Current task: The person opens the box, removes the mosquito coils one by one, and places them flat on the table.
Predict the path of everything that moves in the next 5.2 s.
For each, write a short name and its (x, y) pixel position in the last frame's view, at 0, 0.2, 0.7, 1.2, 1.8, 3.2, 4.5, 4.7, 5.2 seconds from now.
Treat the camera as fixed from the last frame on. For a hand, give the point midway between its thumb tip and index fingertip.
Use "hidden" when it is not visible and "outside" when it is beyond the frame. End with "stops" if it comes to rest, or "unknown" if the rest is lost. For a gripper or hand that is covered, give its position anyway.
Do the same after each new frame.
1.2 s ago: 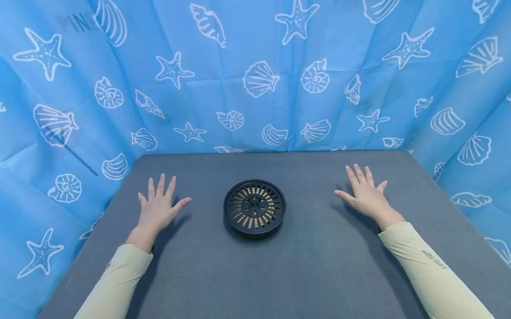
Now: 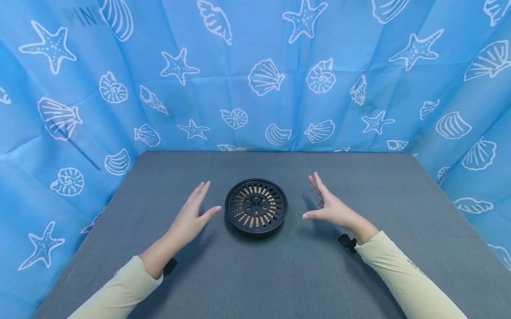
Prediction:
left hand: (220, 194) (227, 197) (244, 198) (255, 194) (260, 193) stops
right hand: (314, 192) (307, 196) (292, 204) (288, 207) stops

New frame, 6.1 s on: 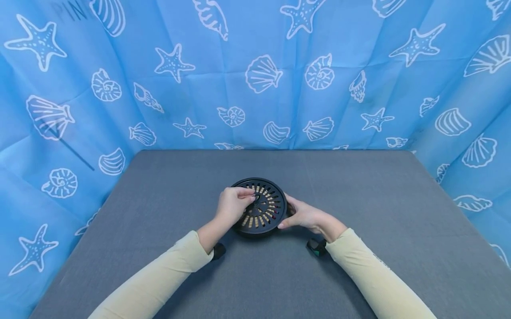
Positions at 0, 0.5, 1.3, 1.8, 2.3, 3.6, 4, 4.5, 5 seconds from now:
black slotted round lid: (257, 205) (256, 205) (257, 203) (244, 200) (219, 198) (189, 190) (190, 186) (192, 184) (196, 181)
left hand: (260, 194) (260, 194) (261, 192) (245, 188) (219, 185) (187, 180) (189, 176) (191, 173) (195, 171)

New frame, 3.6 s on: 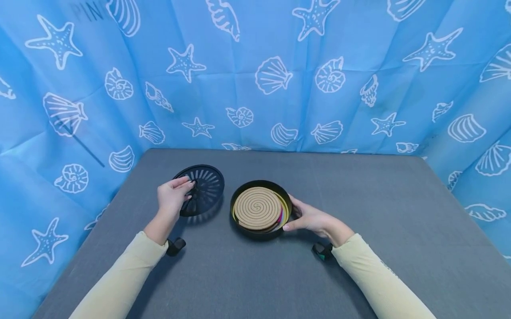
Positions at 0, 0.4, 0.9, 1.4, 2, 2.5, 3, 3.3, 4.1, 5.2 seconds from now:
black slotted round lid: (197, 190) (197, 186) (199, 184) (204, 180) stops
left hand: (195, 180) (196, 176) (199, 173) (203, 171) (206, 170) (206, 171) (194, 172) (192, 175) (216, 193) (243, 204)

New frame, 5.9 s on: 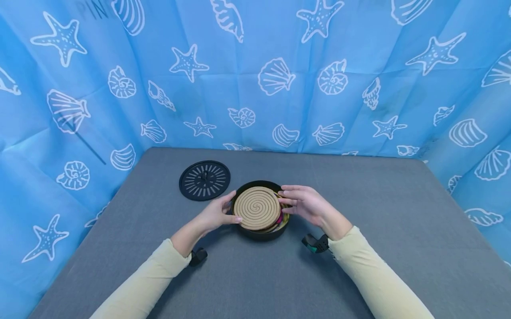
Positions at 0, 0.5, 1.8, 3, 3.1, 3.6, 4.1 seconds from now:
tan spiral mosquito coil: (257, 207) (258, 208) (271, 197) (305, 167) (307, 167) (308, 172) (307, 174)
right hand: (288, 190) (274, 195) (290, 190) (325, 167) (326, 168) (327, 172) (326, 175)

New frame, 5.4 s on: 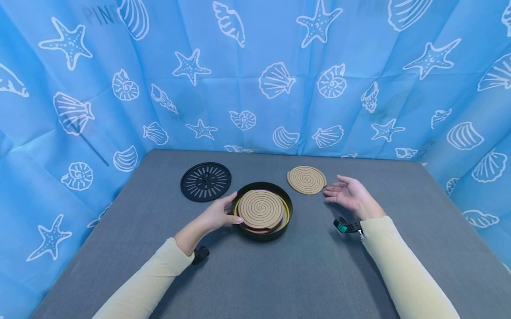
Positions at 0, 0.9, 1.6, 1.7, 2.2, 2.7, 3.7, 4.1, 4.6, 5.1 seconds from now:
right hand: (342, 182) (314, 188) (295, 189) (293, 189) (292, 188) (291, 189) (276, 196) (268, 198) (271, 200) (282, 195)

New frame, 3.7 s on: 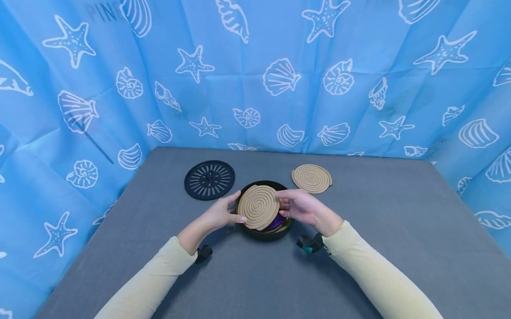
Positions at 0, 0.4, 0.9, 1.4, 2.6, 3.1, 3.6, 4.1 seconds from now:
tan spiral mosquito coil: (259, 206) (258, 207) (260, 206) (270, 201) (302, 183) (320, 174) (339, 168) (355, 168)
right hand: (280, 195) (272, 198) (274, 200) (286, 195) (323, 178) (341, 171) (359, 165) (374, 168)

